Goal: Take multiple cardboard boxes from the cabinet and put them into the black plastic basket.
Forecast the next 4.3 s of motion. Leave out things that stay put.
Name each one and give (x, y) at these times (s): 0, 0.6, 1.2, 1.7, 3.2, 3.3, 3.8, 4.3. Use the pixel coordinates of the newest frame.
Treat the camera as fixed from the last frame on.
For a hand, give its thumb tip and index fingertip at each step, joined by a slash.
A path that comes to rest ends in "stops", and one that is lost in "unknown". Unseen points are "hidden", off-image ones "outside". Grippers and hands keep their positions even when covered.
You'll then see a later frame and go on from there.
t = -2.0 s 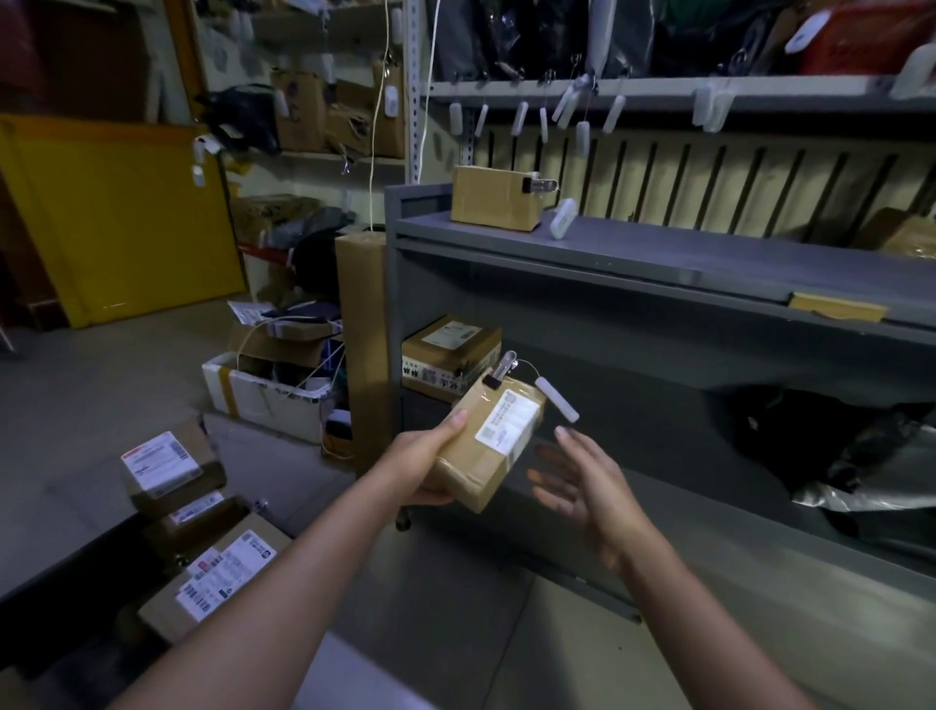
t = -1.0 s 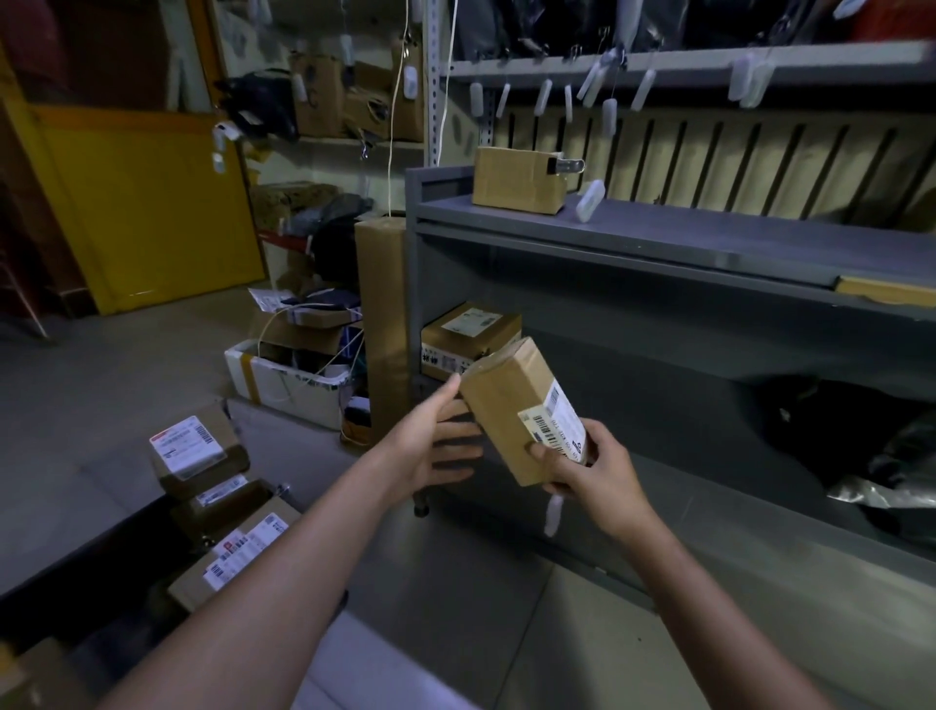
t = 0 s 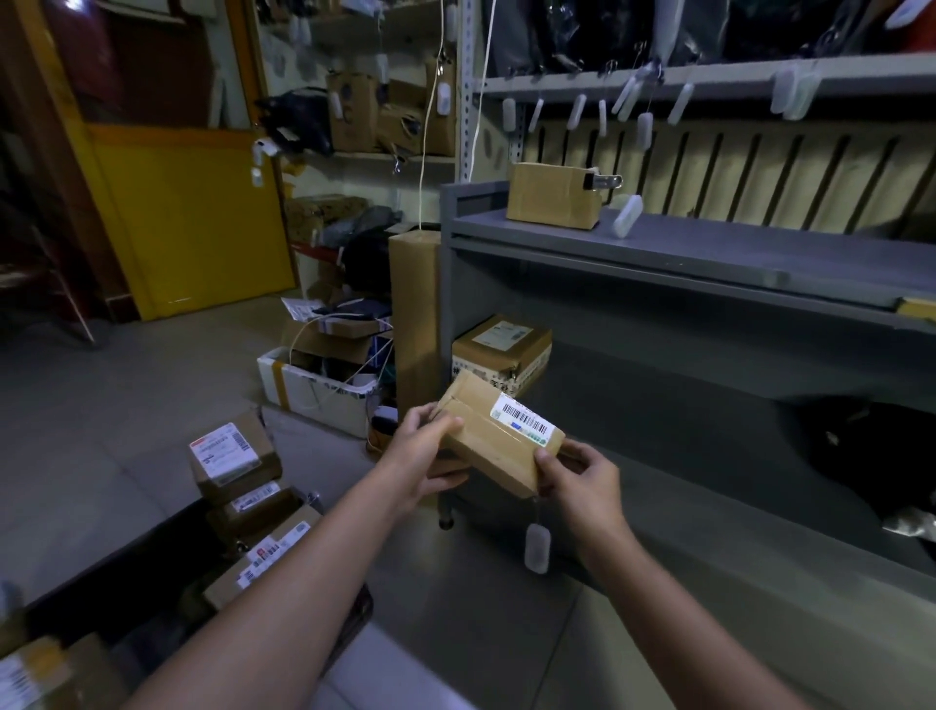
small cardboard box with barcode label: (496, 432) (369, 442) (277, 509) (272, 535) (291, 526) (293, 527) stops
left hand: (460, 421)/(451, 410) (328, 445)/(321, 425) (244, 524)/(233, 510) (246, 547)/(236, 539) (255, 531)/(250, 526) (254, 529)/(248, 522) (342, 445)/(334, 435) (452, 362)/(444, 363)
right hand: (539, 450)/(548, 439) (416, 426)/(421, 413) (319, 485)/(322, 472) (313, 504)/(310, 489) (325, 499)/(328, 489) (330, 494)/(334, 484) (464, 422)/(467, 418) (547, 373)/(545, 377)

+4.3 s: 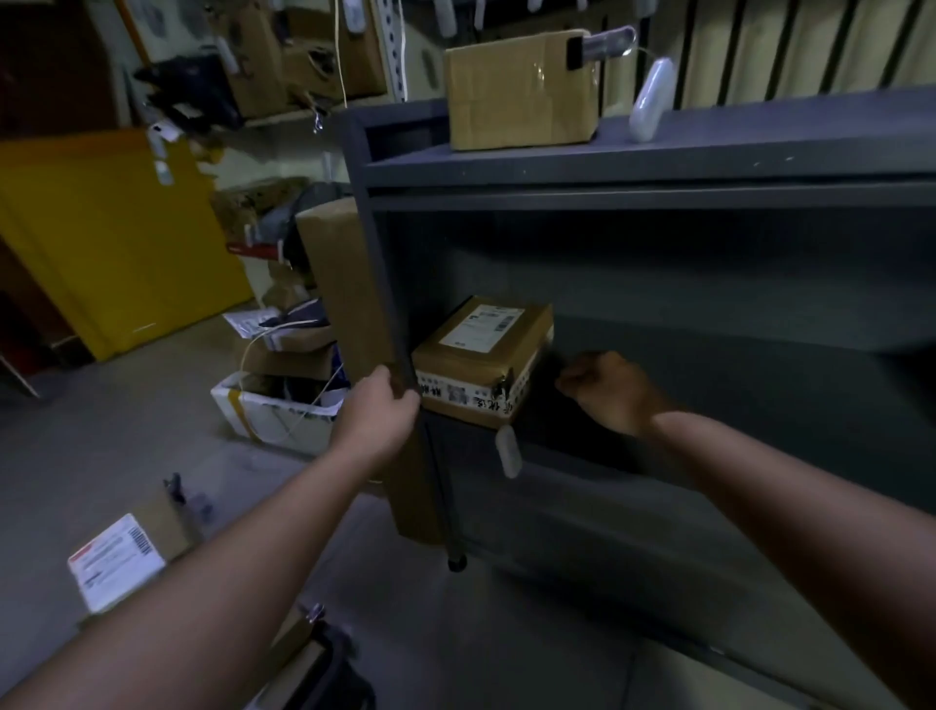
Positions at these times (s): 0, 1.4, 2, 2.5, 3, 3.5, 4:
larger cardboard box with printed white tape: (484, 356) (509, 387) (574, 469) (630, 592) (647, 595) (642, 571) (650, 529)
left hand: (411, 386)/(402, 388) (458, 386)/(453, 395) (511, 538)/(498, 510) outside/(554, 696) outside/(576, 694) outside/(546, 638) outside/(531, 558)
right hand: (557, 380)/(554, 384) (558, 383)/(553, 384) (708, 546)/(711, 513) outside outside outside outside

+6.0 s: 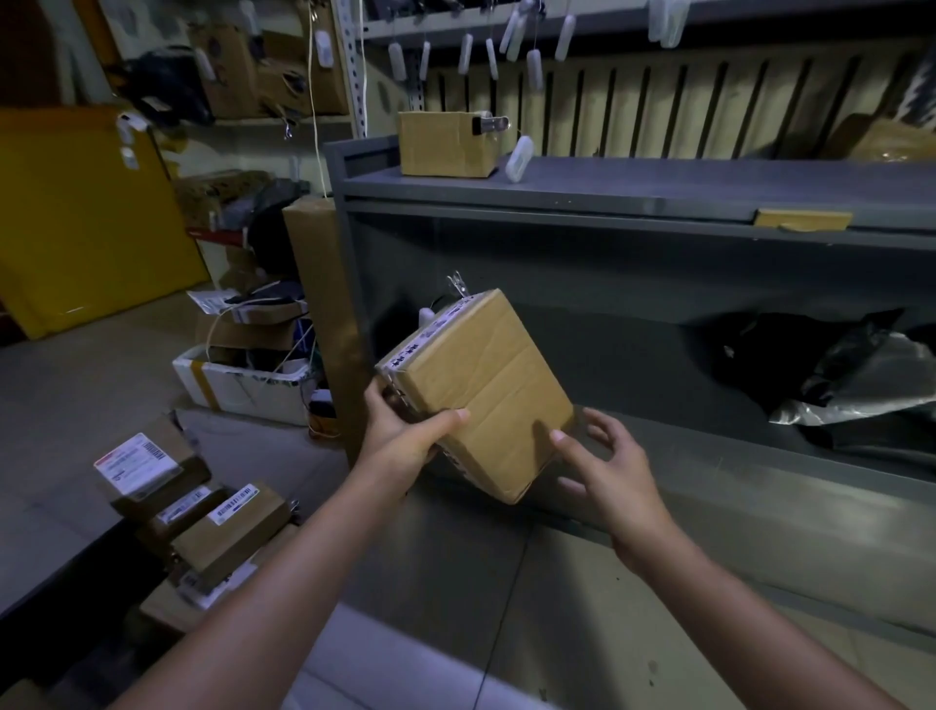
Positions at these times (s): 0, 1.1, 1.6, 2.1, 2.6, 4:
larger cardboard box with printed white tape: (477, 395) (509, 426) (497, 435) (507, 463) (521, 421) (315, 427)
left hand: (463, 412)/(398, 364) (520, 496)/(537, 404) (452, 379)/(439, 353) (450, 414)/(466, 437) (455, 394)/(460, 393) (263, 407)/(270, 420)
right hand: (555, 428)/(575, 406) (559, 400)/(532, 416) (562, 410)/(539, 421) (588, 396)/(559, 421) (577, 395)/(581, 397) (349, 406)/(357, 409)

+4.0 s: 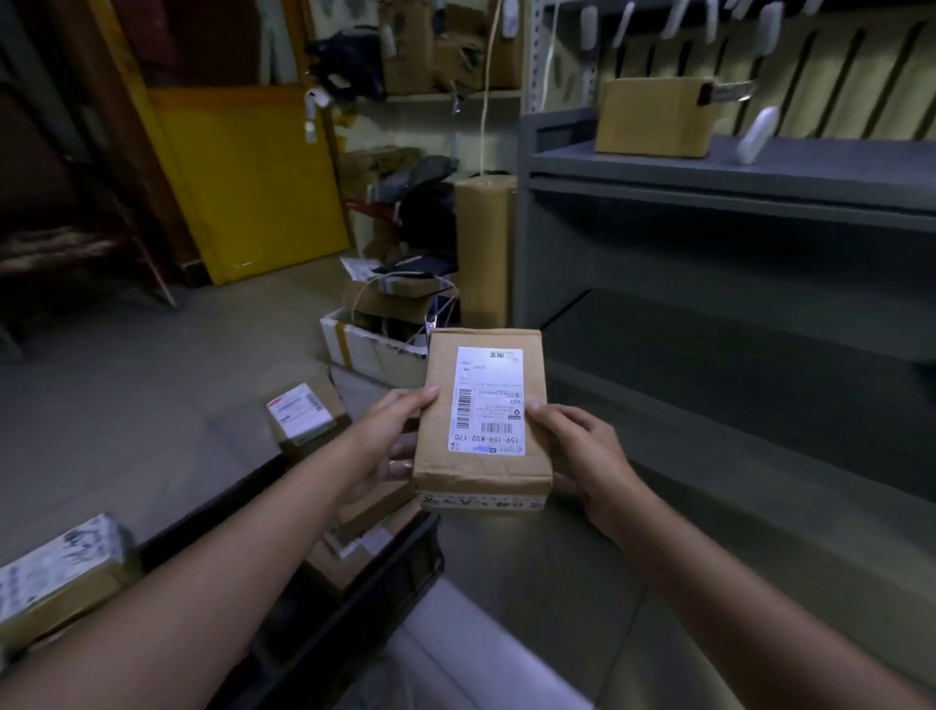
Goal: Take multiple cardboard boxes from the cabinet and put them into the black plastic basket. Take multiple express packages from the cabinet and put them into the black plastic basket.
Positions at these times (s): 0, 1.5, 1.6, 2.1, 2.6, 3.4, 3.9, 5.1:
larger cardboard box with printed white tape: (484, 417) (347, 444) (345, 443) (347, 443) (346, 443) hidden hidden hidden
left hand: (437, 387)/(436, 399) (338, 414)/(343, 415) (337, 413)/(341, 414) (340, 417)/(342, 417) (326, 417)/(331, 413) (616, 364)/(606, 354) outside outside
right hand: (527, 402)/(527, 405) (372, 452)/(400, 458) (367, 449)/(398, 457) (376, 449)/(403, 460) (404, 432)/(412, 440) (725, 385)/(734, 379) outside outside

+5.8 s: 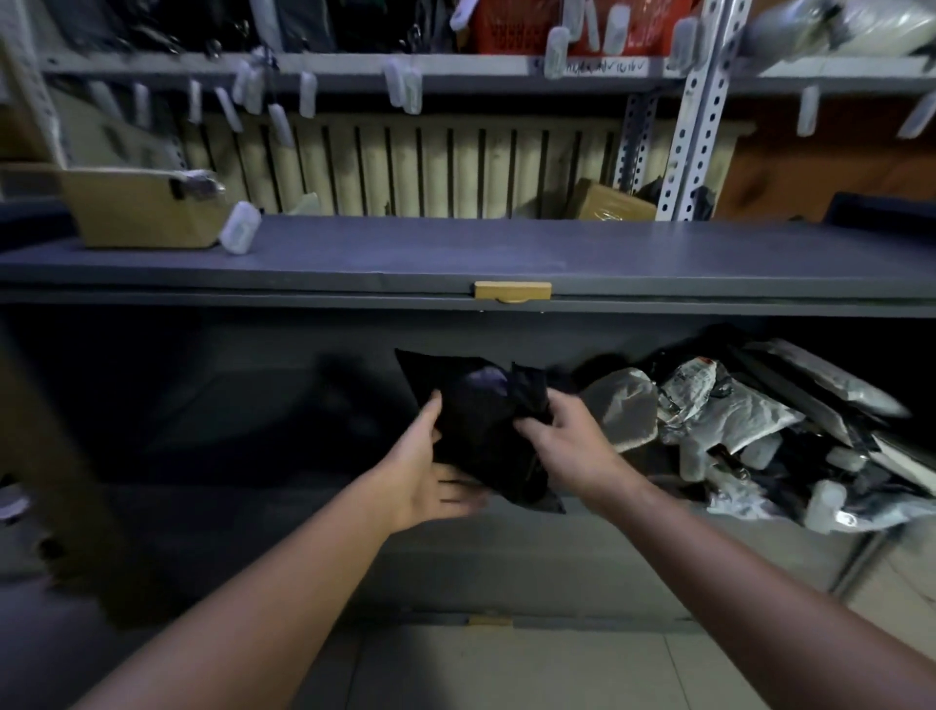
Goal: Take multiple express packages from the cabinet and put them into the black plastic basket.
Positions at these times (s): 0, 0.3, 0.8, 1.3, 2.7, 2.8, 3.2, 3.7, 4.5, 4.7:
black plastic mailer with white label: (486, 425) (394, 478) (325, 570) (336, 564) (322, 520) (324, 512) (345, 498) (382, 549) (336, 521) (345, 523)
left hand: (444, 394)/(470, 431) (382, 426)/(429, 473) (319, 546)/(354, 535) (288, 536)/(329, 506) (295, 536)/(303, 511) (302, 532)/(295, 495) (320, 577)/(333, 510) (275, 586)/(338, 542) (305, 512)/(295, 480) (326, 531)/(314, 474)
right hand: (517, 424)/(496, 411) (443, 544)/(403, 530) outside/(311, 637) (379, 556)/(372, 549) (421, 549)/(407, 505) (414, 548)/(401, 522) (426, 491)/(406, 512) (414, 510)/(406, 512) (402, 555)/(408, 527) (388, 541)/(421, 487)

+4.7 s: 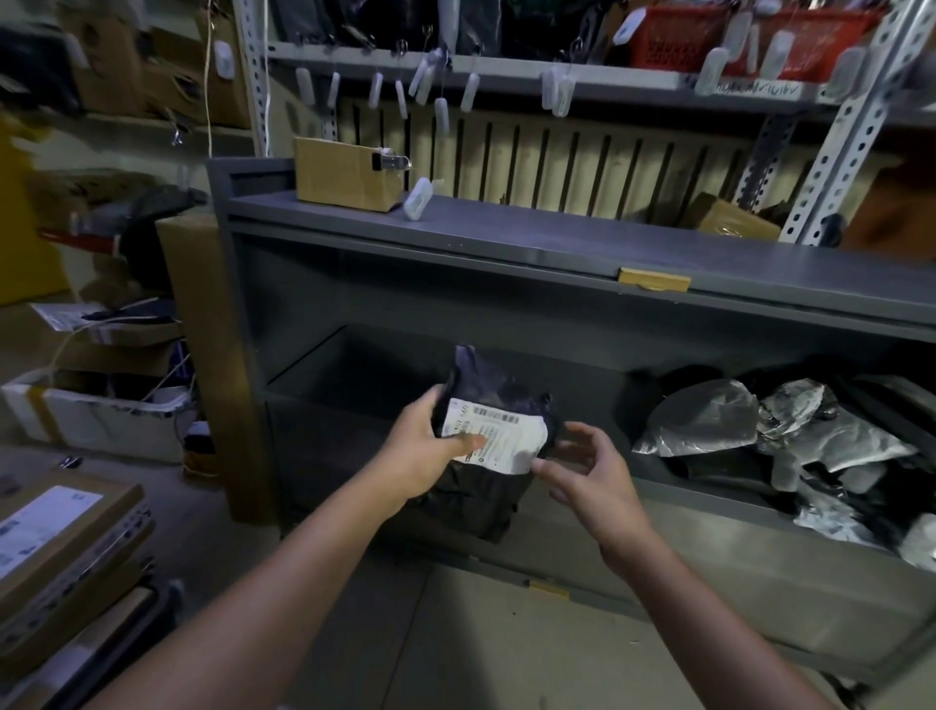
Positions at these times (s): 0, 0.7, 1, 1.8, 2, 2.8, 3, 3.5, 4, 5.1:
black plastic mailer with white label: (486, 444) (494, 467) (508, 425) (466, 422) (472, 433) (351, 463) (271, 460) outside outside outside
left hand: (479, 442)/(472, 398) (501, 450)/(491, 382) (452, 409)/(360, 369) (452, 436)/(455, 421) (448, 449)/(455, 433) (303, 446)/(306, 422) (221, 441)/(215, 416) outside outside outside
right hand: (528, 460)/(556, 426) (517, 467)/(522, 447) (542, 439)/(549, 426) (550, 427)/(573, 412) (521, 443)/(528, 423) (377, 463)/(376, 456) (295, 446)/(299, 435) outside outside outside

